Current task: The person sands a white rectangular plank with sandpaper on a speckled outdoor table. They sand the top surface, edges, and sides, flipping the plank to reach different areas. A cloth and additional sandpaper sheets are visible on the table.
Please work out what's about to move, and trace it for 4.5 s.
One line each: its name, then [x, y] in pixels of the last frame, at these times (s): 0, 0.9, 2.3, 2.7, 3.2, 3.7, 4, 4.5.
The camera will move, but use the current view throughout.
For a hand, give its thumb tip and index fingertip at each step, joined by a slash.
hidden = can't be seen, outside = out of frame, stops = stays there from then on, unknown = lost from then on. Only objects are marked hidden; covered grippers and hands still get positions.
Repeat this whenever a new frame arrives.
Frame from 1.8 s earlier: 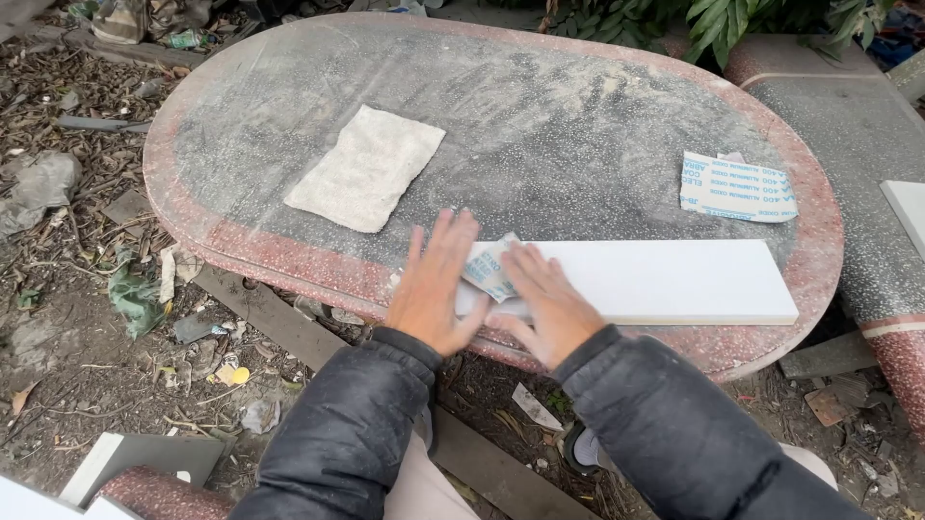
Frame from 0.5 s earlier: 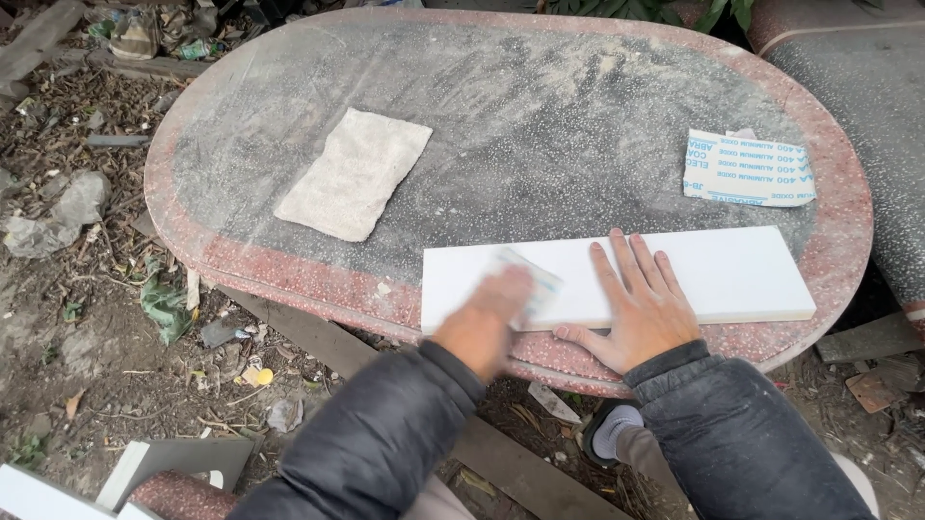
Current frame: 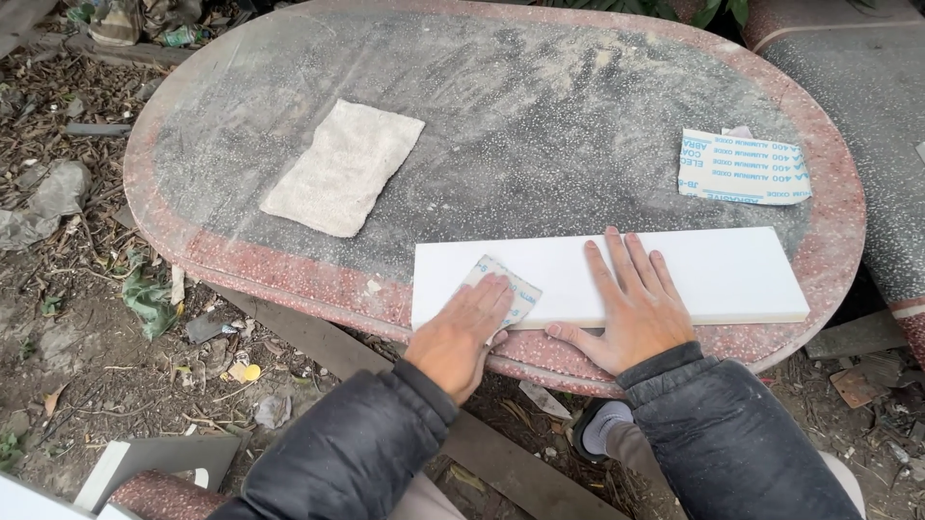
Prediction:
small worn sandpaper piece: [499, 295] [475, 303] [501, 294] [455, 262] [460, 243] [447, 248] [446, 264] [470, 259]
left hand: [498, 333]/[510, 295] [475, 344]/[480, 304] [475, 311]/[488, 278] [466, 293]/[481, 254] [489, 268]/[485, 231] [467, 272]/[470, 236] [457, 289]/[470, 252] [470, 284]/[471, 251]
right hand: [545, 330]/[585, 247] [547, 329]/[586, 250] [570, 335]/[616, 242] [565, 334]/[613, 240] [562, 333]/[612, 240] [557, 327]/[608, 235] stops

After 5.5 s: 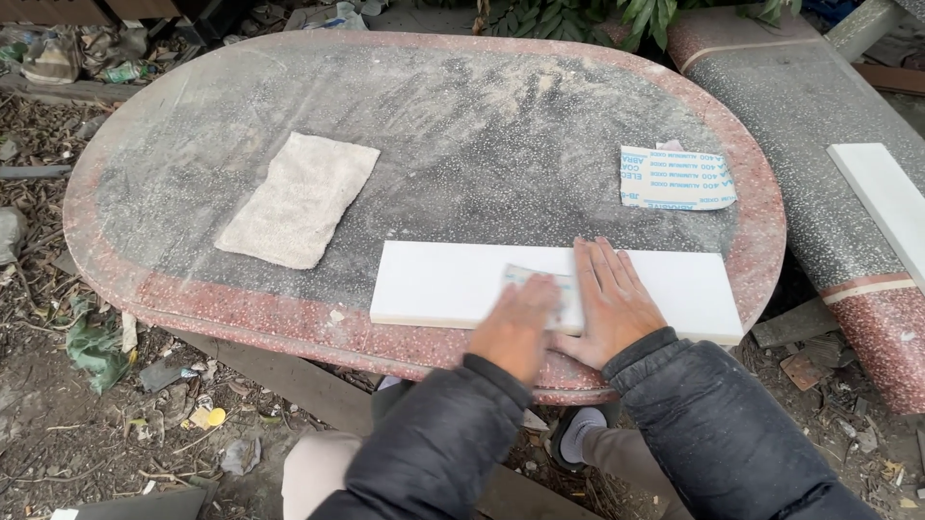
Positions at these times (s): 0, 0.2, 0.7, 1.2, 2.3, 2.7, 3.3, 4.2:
wide white rectangular plank: [554, 289] [553, 290] [557, 292] [555, 290] [545, 280] [545, 278] [539, 276] [554, 280]
small worn sandpaper piece: [539, 295] [378, 258] [410, 254] [421, 252] [536, 284] [581, 281] [618, 283] [406, 267]
left hand: [546, 331]/[558, 287] [394, 284]/[396, 245] [428, 276]/[435, 233] [389, 245]/[401, 237] [441, 315]/[424, 280] [441, 314]/[425, 279] [432, 315]/[418, 273] [410, 320]/[365, 277]
right hand: [540, 346]/[573, 246] [526, 343]/[584, 242] [529, 352]/[590, 233] [593, 309]/[643, 236] [544, 315]/[536, 297] [586, 318]/[591, 279] [648, 327]/[629, 274] [433, 300]/[408, 260]

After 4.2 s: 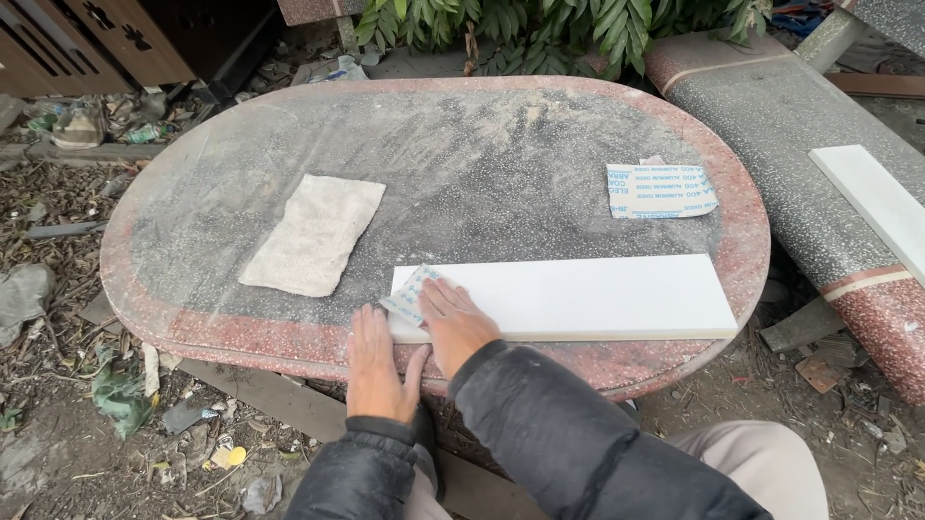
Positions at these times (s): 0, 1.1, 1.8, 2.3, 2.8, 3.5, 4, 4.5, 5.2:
wide white rectangular plank: [558, 300] [570, 251] [533, 268] [551, 294] [568, 284] [569, 285] [563, 290] [561, 301] [561, 301]
small worn sandpaper piece: [416, 298] [766, 194] [740, 208] [711, 258] [564, 311] [640, 299] [613, 286] [508, 328] [628, 277]
left hand: [423, 348]/[378, 310] [414, 270]/[331, 236] [387, 271]/[390, 282] [407, 289]/[415, 311] [479, 355]/[425, 275] [489, 305]/[458, 269] [462, 274]/[443, 247] [461, 284]/[447, 260] [457, 283]/[449, 278]
right hand: [444, 328]/[418, 291] [781, 195]/[770, 226] [754, 215]/[746, 201] [715, 274]/[711, 249] [529, 344]/[523, 312] [610, 325]/[604, 292] [600, 298]/[589, 279] [495, 370]/[477, 339] [611, 293]/[606, 263]

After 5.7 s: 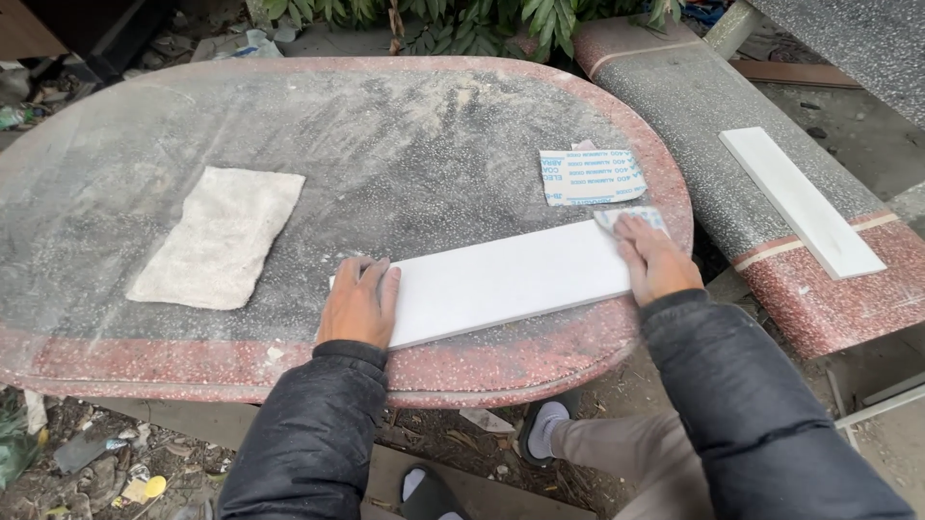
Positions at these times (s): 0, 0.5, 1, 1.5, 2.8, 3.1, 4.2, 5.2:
small worn sandpaper piece: [633, 231] [627, 251] [634, 260] [654, 248] [643, 250] [626, 252] [658, 265] [653, 256]
left hand: [396, 272]/[384, 267] [386, 269]/[376, 267] [388, 271]/[377, 267] [392, 272]/[380, 268] [399, 272]/[381, 267] [398, 272]/[381, 266] [613, 313]/[546, 230] [608, 307]/[546, 227]
right hand: [618, 244]/[615, 221] [618, 281]/[609, 246] [626, 288]/[623, 256] [646, 263]/[653, 256] [624, 271]/[619, 255] [612, 278]/[609, 262] [661, 291]/[664, 264] [656, 277]/[661, 246]

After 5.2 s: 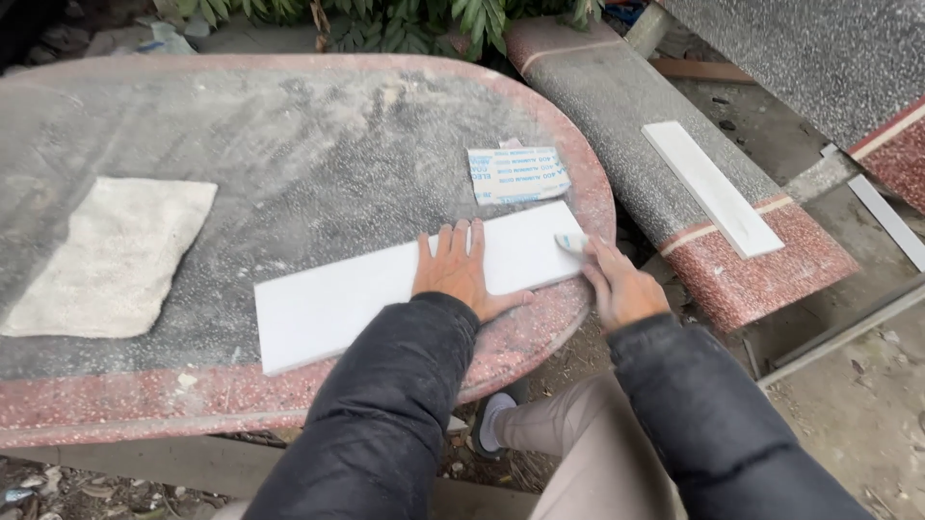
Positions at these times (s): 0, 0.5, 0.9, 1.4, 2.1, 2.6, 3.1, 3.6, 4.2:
wide white rectangular plank: [431, 285] [433, 284] [426, 285] [430, 290] [429, 290] [427, 289] [435, 290] [444, 276] [461, 275]
small worn sandpaper piece: [581, 247] [584, 267] [571, 232] [591, 263] [548, 286] [551, 275] [542, 257] [513, 229] [442, 275]
left hand: [539, 299]/[478, 224] [537, 298]/[478, 225] [531, 297]/[474, 225] [535, 300]/[475, 227] [531, 302]/[475, 228] [532, 301]/[473, 227] [536, 300]/[478, 228] [526, 297]/[477, 218] [398, 345]/[338, 268]
right hand: [585, 267]/[589, 237] [592, 293]/[594, 262] [574, 251]/[577, 226] [599, 281]/[598, 256] [542, 308]/[533, 287] [550, 293]/[539, 271] [539, 279]/[524, 257] [492, 241]/[487, 229] [442, 290]/[423, 268]

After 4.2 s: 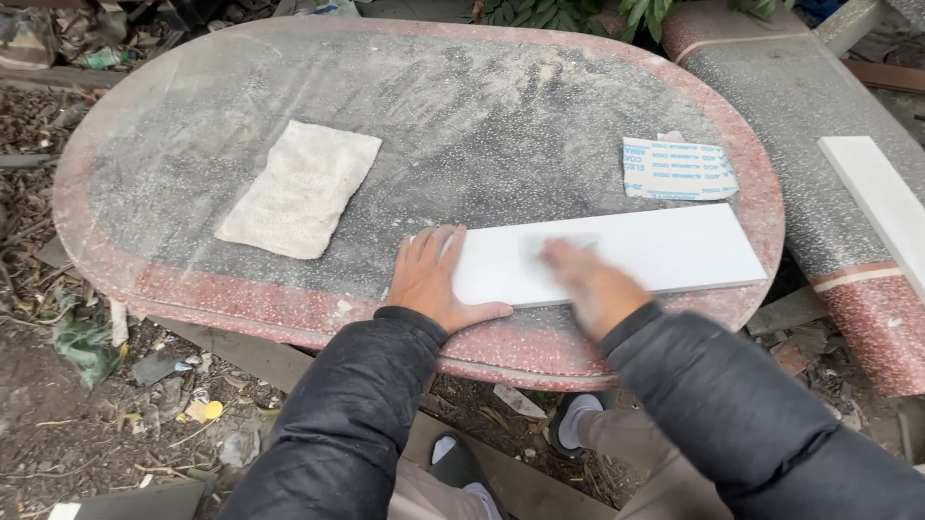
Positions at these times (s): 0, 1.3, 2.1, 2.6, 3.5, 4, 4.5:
wide white rectangular plank: [582, 260] [564, 245] [556, 248] [554, 252] [554, 242] [554, 247] [568, 249]
small worn sandpaper piece: [559, 257] [465, 228] [509, 247] [425, 244] [408, 268] [502, 306] [747, 290]
left hand: [508, 314]/[464, 231] [472, 253]/[458, 228] [509, 267]/[524, 250] [422, 277]/[440, 243] [399, 273]/[397, 245] [485, 340]/[493, 309] [501, 329]/[462, 235]
right hand: [558, 271]/[541, 247] [557, 291]/[564, 207] [551, 300]/[560, 210] [545, 303]/[556, 212] [547, 292]/[554, 204] [557, 295]/[558, 201] [761, 285]/[752, 269]

